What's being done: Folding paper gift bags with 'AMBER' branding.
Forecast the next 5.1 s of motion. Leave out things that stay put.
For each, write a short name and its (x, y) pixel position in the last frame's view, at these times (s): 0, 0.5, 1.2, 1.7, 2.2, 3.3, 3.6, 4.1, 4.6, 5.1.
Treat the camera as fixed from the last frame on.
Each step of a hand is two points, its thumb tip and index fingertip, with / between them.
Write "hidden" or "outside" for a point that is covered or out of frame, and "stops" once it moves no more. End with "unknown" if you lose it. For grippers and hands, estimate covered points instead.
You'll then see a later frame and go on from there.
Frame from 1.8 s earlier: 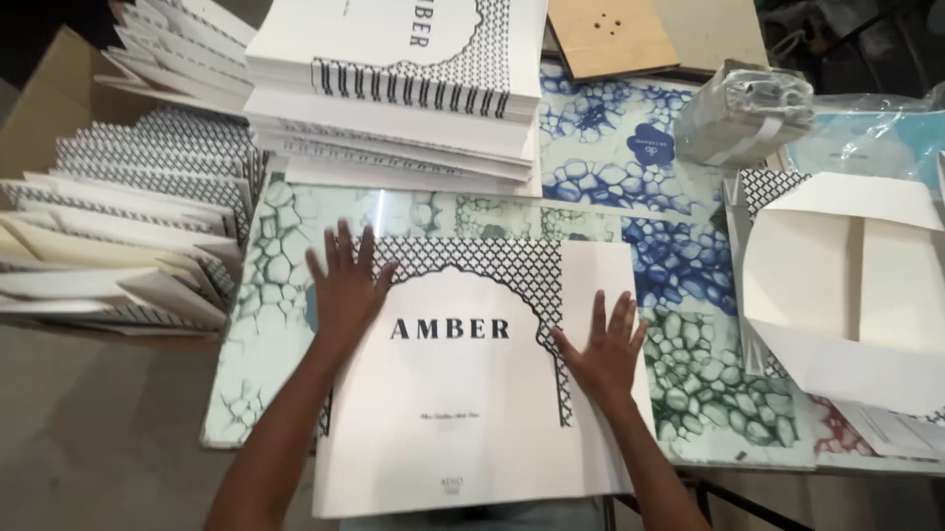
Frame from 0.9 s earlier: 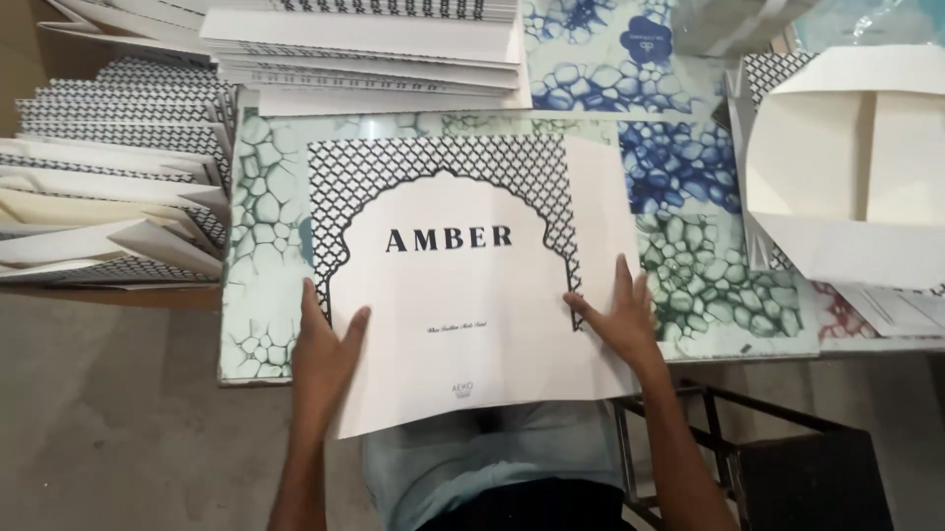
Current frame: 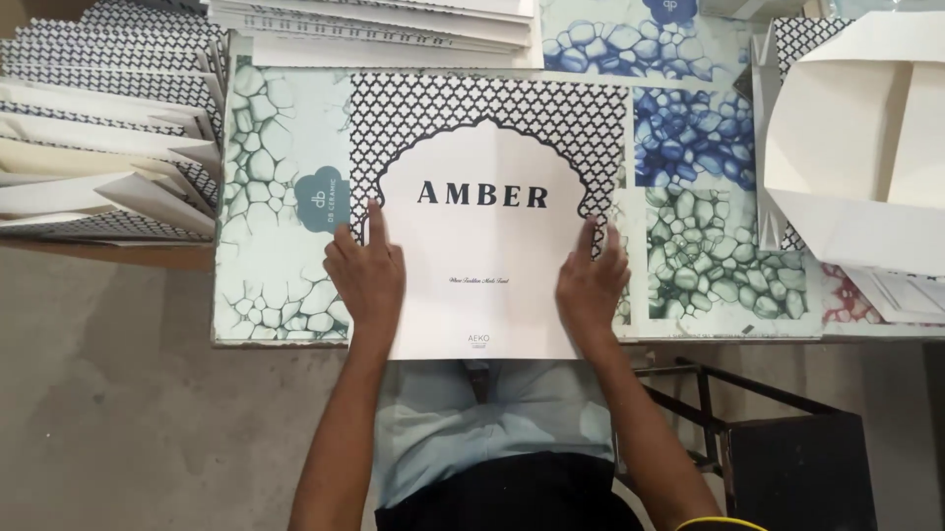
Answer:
white AMBER paper bag with black lattice pattern: (484, 218) (470, 212) (474, 218) (469, 203) (560, 177) (469, 207) (465, 198) (458, 205) (468, 207) (463, 211)
left hand: (387, 246)/(372, 204) (422, 240)/(399, 195) (412, 130)/(378, 80) (427, 364)/(410, 290) (369, 319)/(382, 292) (493, 304)/(464, 256) (489, 300)/(461, 254) (415, 285)/(346, 240) (377, 259)/(363, 209) (387, 174)/(404, 177)
right hand: (570, 258)/(594, 217) (513, 140)/(552, 90) (509, 143)/(537, 90) (506, 135)/(535, 82) (787, 105)/(760, 61) (454, 179)/(468, 125) (460, 224)/(460, 144) (453, 257)/(454, 180) (449, 252)/(455, 155) (453, 212)/(454, 122)

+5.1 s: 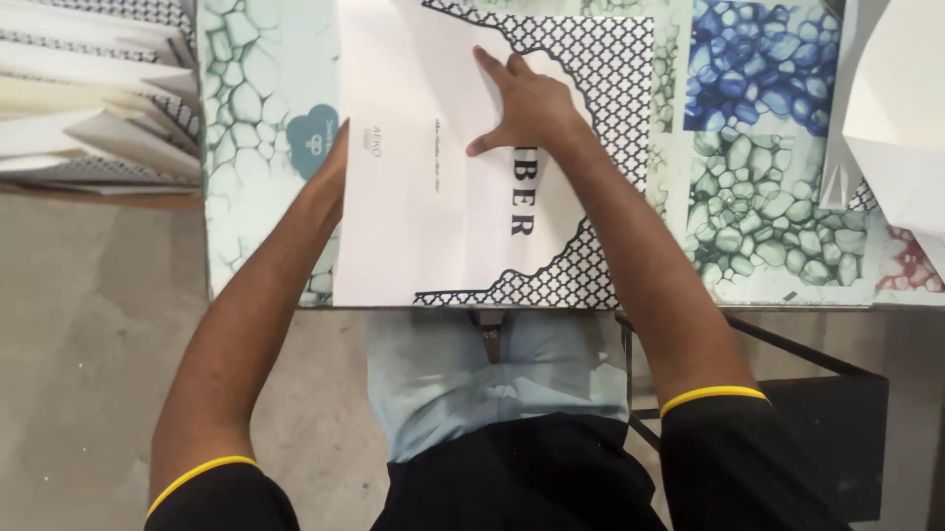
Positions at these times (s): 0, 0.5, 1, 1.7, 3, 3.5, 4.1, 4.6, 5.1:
white AMBER paper bag with black lattice pattern: (490, 159) (497, 144) (498, 171) (520, 193) (523, 287) (529, 281) (529, 270) stops
left hand: (402, 112)/(422, 114) (481, 43)/(485, 20) (443, 181)/(460, 197) (564, 236)/(486, 230) (485, 177)/(542, 95) (509, 151)/(551, 91) (476, 132)/(479, 99) (501, 87)/(489, 120) (472, 70)/(495, 115)
right hand: (478, 159)/(485, 44) (481, 162)/(490, 94) (459, 286)/(480, 167) (544, 57)/outside (526, 149)/(517, 152) (529, 154)/(528, 136) (528, 131)/(549, 109) stops

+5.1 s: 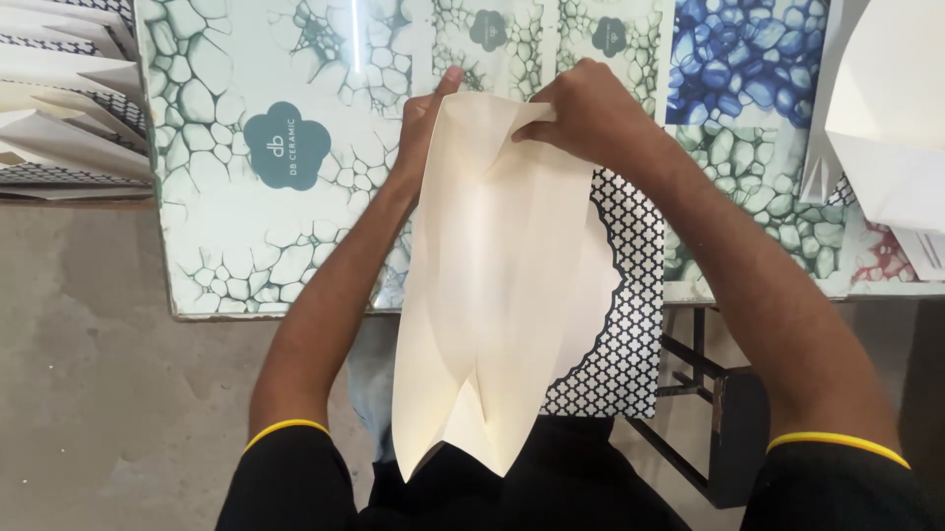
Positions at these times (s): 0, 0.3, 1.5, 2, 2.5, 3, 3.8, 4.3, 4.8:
white AMBER paper bag with black lattice pattern: (520, 277) (525, 278) (503, 258) (501, 252) (506, 271) (503, 264) (501, 253) (508, 242) (505, 235)
left hand: (454, 76)/(481, 120) (446, 72)/(475, 119) (479, 205)/(510, 146) (486, 190)/(498, 131) (492, 203)/(521, 132) (494, 181)/(529, 129) (519, 176)/(557, 114) (494, 175)/(513, 120) (508, 173)/(506, 109)
right hand: (522, 139)/(530, 116) (523, 137)/(528, 115) (533, 129)/(569, 108) (546, 124)/(576, 110) (576, 139)/(602, 125) (583, 142)/(597, 132) (595, 151)/(605, 142) (522, 106)/(541, 93) (521, 96)/(531, 87)

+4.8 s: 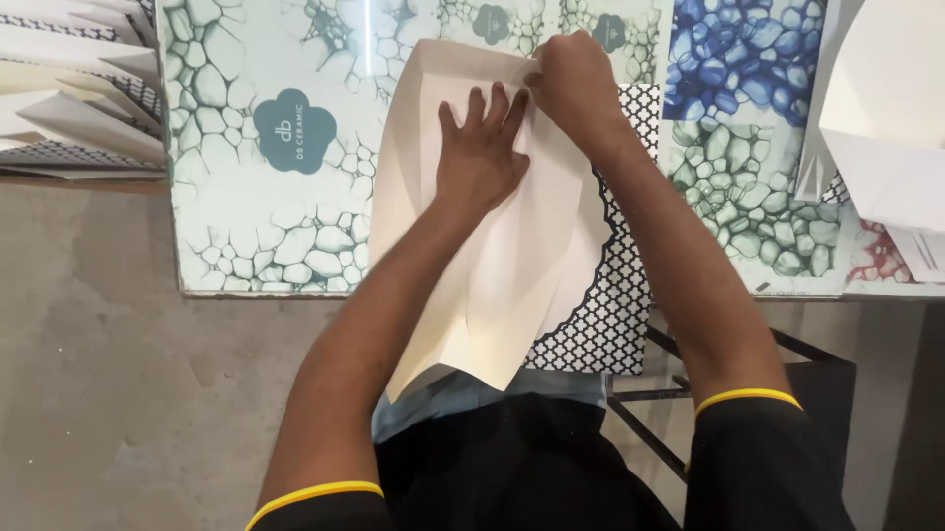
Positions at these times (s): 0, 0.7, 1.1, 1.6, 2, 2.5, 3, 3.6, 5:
white AMBER paper bag with black lattice pattern: (514, 218) (514, 221) (515, 219) (518, 215) (515, 223) (514, 185) (537, 185) (544, 194) (543, 200)
left hand: (518, 156)/(517, 91) (490, 159)/(449, 96) (484, 143)/(501, 89) (498, 137)/(528, 80) (494, 202)/(495, 173) (437, 294)/(454, 258) (439, 295)/(386, 285) (456, 300)/(418, 268) (468, 326)/(491, 284)
right hand: (532, 79)/(543, 70) (533, 86)/(537, 89) (534, 82)/(539, 75) (542, 85)/(537, 82) (541, 89)/(517, 82) (588, 79)/(612, 27) (478, 297)/(507, 244) (500, 296)/(497, 279) (542, 315)/(546, 322)

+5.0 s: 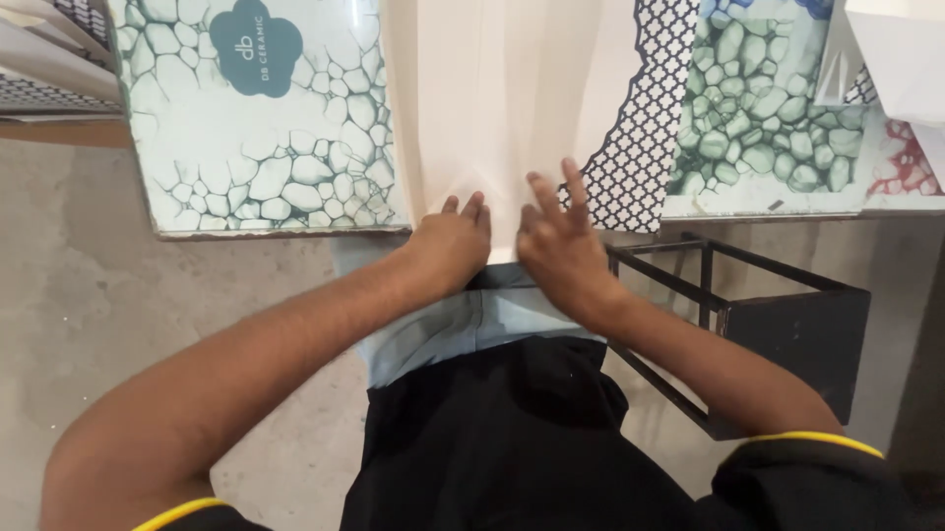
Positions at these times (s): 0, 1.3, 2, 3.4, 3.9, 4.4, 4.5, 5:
white AMBER paper bag with black lattice pattern: (534, 106) (540, 119) (543, 115) (509, 89) (500, 89) stops
left hand: (461, 253)/(482, 208) (474, 266)/(483, 195) (482, 263)/(495, 200) (453, 190)/(426, 158) (476, 138)/(467, 90) (483, 137)/(466, 75) (483, 134)/(468, 74) (549, 121)/(577, 73)
right hand: (538, 233)/(542, 240) (528, 257)/(514, 223) (518, 256)/(501, 223) (541, 191)/(520, 161) (507, 125)/(509, 94) (516, 120)/(515, 79) (523, 120)/(522, 87) (532, 108)/(539, 60)

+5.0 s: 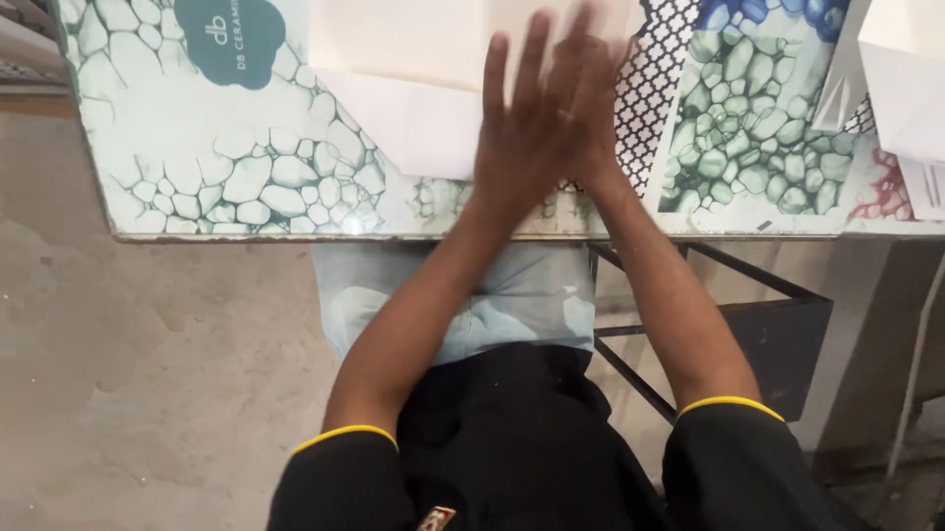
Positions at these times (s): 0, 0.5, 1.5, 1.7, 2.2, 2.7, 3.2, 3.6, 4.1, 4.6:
white AMBER paper bag with black lattice pattern: (495, 81) (499, 63) (475, 54) (489, 55) (496, 81) (498, 59) (492, 59) (493, 61) (502, 82) (501, 91)
left hand: (552, 116)/(587, 69) (496, 83)/(465, 6) (399, 200)/(281, 170) (402, 202)/(304, 175) outside outside outside outside outside outside
right hand: (532, 99)/(543, 47) (511, 95)/(534, 54) (433, 25)/outside outside outside outside outside outside outside outside

